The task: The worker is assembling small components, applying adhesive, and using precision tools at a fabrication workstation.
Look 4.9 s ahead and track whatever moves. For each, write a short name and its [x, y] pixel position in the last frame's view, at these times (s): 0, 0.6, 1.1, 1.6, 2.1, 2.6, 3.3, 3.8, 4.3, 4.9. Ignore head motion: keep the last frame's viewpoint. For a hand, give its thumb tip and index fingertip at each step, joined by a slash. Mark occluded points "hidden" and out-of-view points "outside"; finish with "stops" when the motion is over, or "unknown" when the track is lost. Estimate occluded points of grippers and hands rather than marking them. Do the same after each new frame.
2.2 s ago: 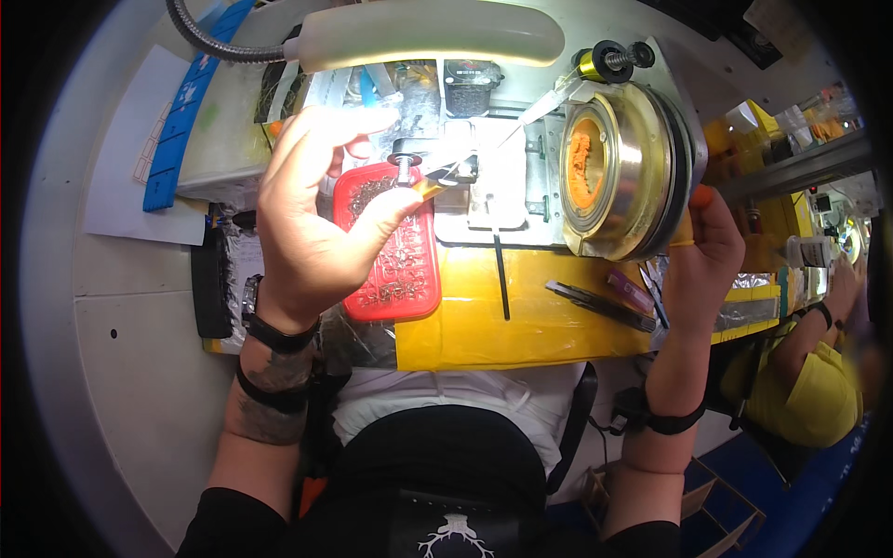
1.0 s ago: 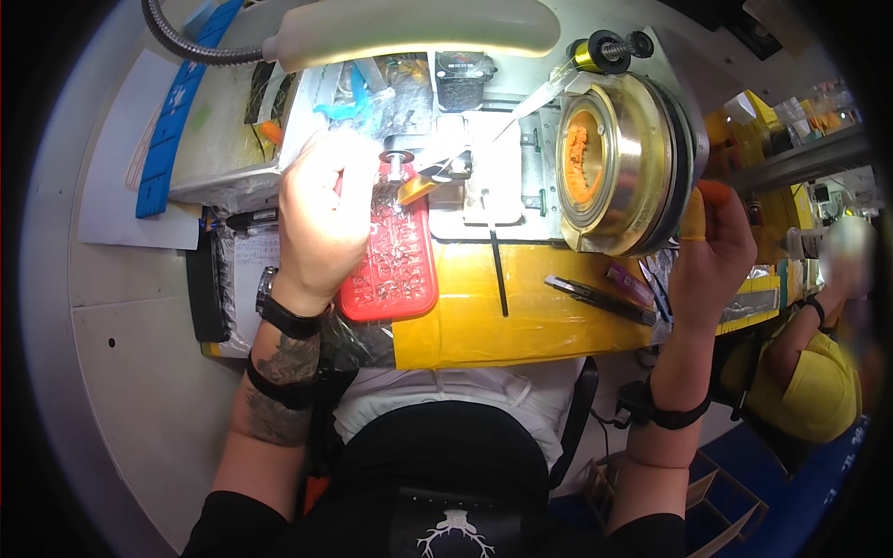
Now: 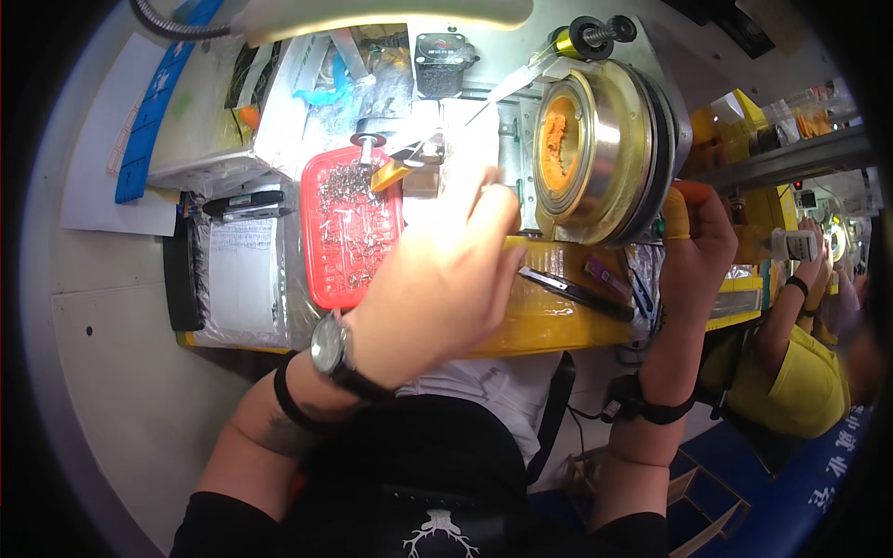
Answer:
left hand: [495, 247]/[506, 221] [351, 187]/[350, 184] [328, 127]/[326, 143] [337, 145]/[344, 159] [343, 157]/[349, 142] [327, 160]/[341, 153] [326, 155]/[337, 151] [317, 157]/[341, 129] [349, 95]/[353, 85] [498, 67]/[478, 74]
right hand: [663, 194]/[666, 188] [657, 192]/[661, 182] [646, 179]/[649, 164] [660, 179]/[659, 170] [675, 189]/[675, 183] [690, 199]/[696, 200] [734, 204]/[737, 207] [726, 201]/[720, 203] [753, 280]/[776, 261] [622, 265]/[641, 254]

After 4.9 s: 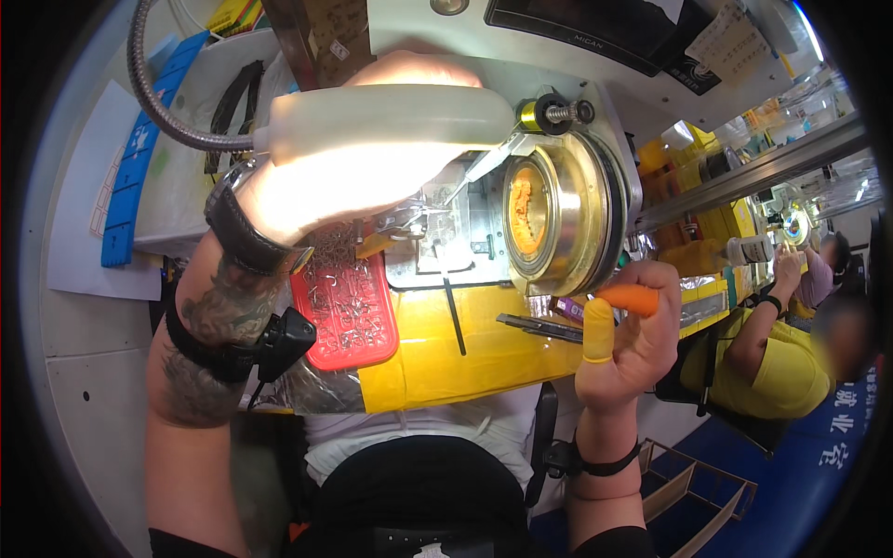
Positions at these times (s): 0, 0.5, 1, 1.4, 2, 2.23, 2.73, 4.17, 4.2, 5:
white glue bottle with needle tip: [749, 250] [749, 250] [749, 250] hidden hidden hidden hidden [740, 242] [738, 239] [698, 86]
left hand: [466, 135]/[446, 141] [512, 104]/[494, 118] [537, 83]/[520, 72] [513, 78]/[503, 75] [527, 104]/[510, 106] [528, 79]/[512, 81] [521, 79]/[497, 83] [502, 75]/[492, 88] [498, 75]/[489, 86] [536, 87]/[519, 107]
right hand: [586, 303]/[602, 292] [585, 291]/[602, 284] [599, 286]/[616, 279] [707, 229]/[723, 218] [699, 162]/[715, 159] [692, 177]/[708, 174] [726, 136]/[743, 132] [750, 236]/[763, 233] [739, 230]/[751, 227] [748, 101]/[706, 55]

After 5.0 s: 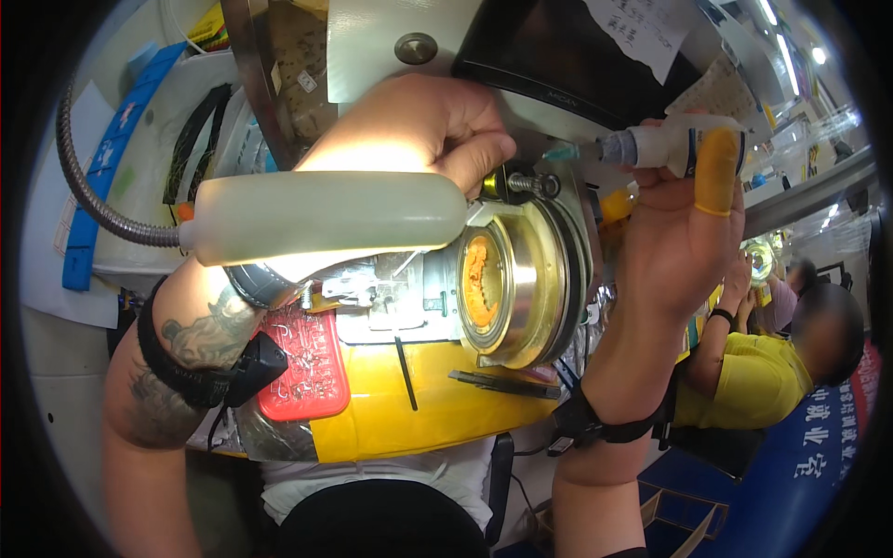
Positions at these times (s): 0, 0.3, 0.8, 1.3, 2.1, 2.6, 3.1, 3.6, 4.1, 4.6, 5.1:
white glue bottle with needle tip: [675, 145] [656, 151] [659, 157] [657, 155] [772, 326] [770, 359] [739, 295] [716, 298] [716, 298] hidden hidden
blue-handled thread snips: hidden hidden hidden hidden hidden hidden hidden hidden hidden outside [715, 50]
right hand: [728, 163]/[688, 113] [699, 160]/[675, 120] [703, 158]/[675, 123] [698, 152]/[670, 123] [792, 353]/[787, 301] [775, 380]/[779, 357] [735, 293]/[746, 289] [639, 353]/[653, 347] [599, 371]/[611, 364] [764, 154]/[779, 129] [724, 83]/[723, 66]

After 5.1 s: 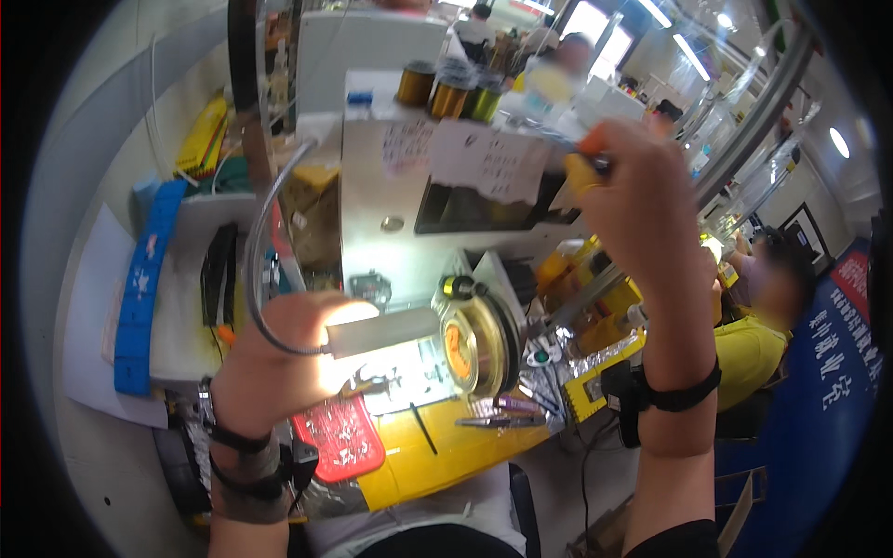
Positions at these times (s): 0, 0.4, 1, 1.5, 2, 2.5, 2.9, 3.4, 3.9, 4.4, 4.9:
blue-handled thread snips: [575, 151] [601, 277] [526, 257] [503, 256] [502, 255] [500, 254] [500, 254] [526, 253] [553, 105] [559, 132] hidden
left hand: [364, 359]/[366, 313] [368, 344]/[375, 300] [435, 278]/[434, 263] [441, 265]/[438, 260] [446, 264]/[441, 257] [442, 262]/[439, 256] [444, 264]/[441, 258] [419, 261]/[413, 262] [285, 349]/[288, 348] [168, 401]/[168, 407] [163, 312]/[167, 305]
right hand: [589, 167]/[587, 154] [628, 310]/[617, 269] [539, 254]/[518, 244] [515, 268]/[511, 248] [508, 269]/[499, 254] [505, 266]/[499, 257] [503, 267]/[499, 259] [537, 264]/[532, 241] [570, 139]/[563, 91] [560, 145]/[557, 113] [645, 241]/[663, 215]

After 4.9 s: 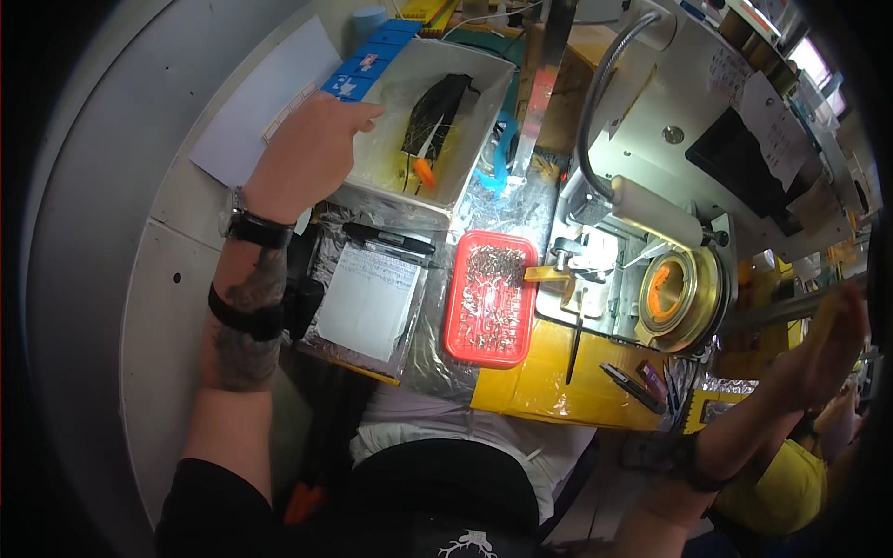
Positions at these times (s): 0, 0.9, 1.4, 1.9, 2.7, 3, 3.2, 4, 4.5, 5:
thin black-handled pick tool: [575, 350] [576, 344] [563, 332] [549, 320] stops
left hand: [361, 126]/[366, 123] [528, 276]/[510, 273] [572, 230]/[596, 223] [574, 255]/[587, 241] [562, 295]/[549, 274] [547, 271]/[571, 222] [538, 286]/[567, 235] [536, 306]/[579, 256] [539, 313]/[581, 262] [541, 305]/[564, 243]
right hand: [831, 297]/[849, 285] [586, 378]/[588, 366] [570, 349]/[574, 336] [582, 332]/[579, 320] [609, 268]/[602, 272] [607, 275]/[603, 277] [605, 272]/[603, 273] [602, 268]/[599, 271] stops

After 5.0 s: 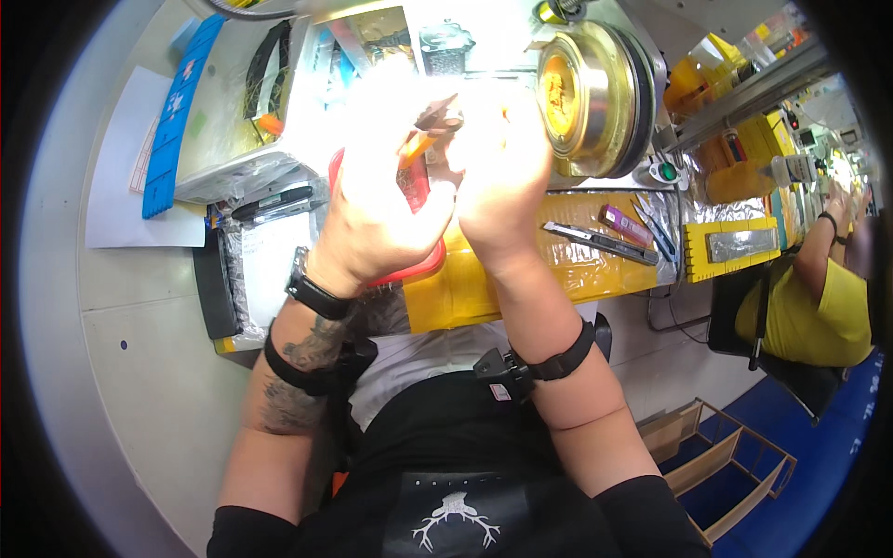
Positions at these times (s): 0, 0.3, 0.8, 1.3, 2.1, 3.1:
left hand: [435, 187]/[416, 105] [422, 123]/[425, 93] [415, 123]/[423, 83] [397, 139]/[402, 95] [431, 101]/[438, 65] [436, 96]/[437, 55]
right hand: [471, 117]/[466, 114] [460, 152]/[458, 123] [470, 126]/[467, 123] [470, 112]/[474, 117] [472, 107]/[476, 112] [452, 127]/[465, 147]

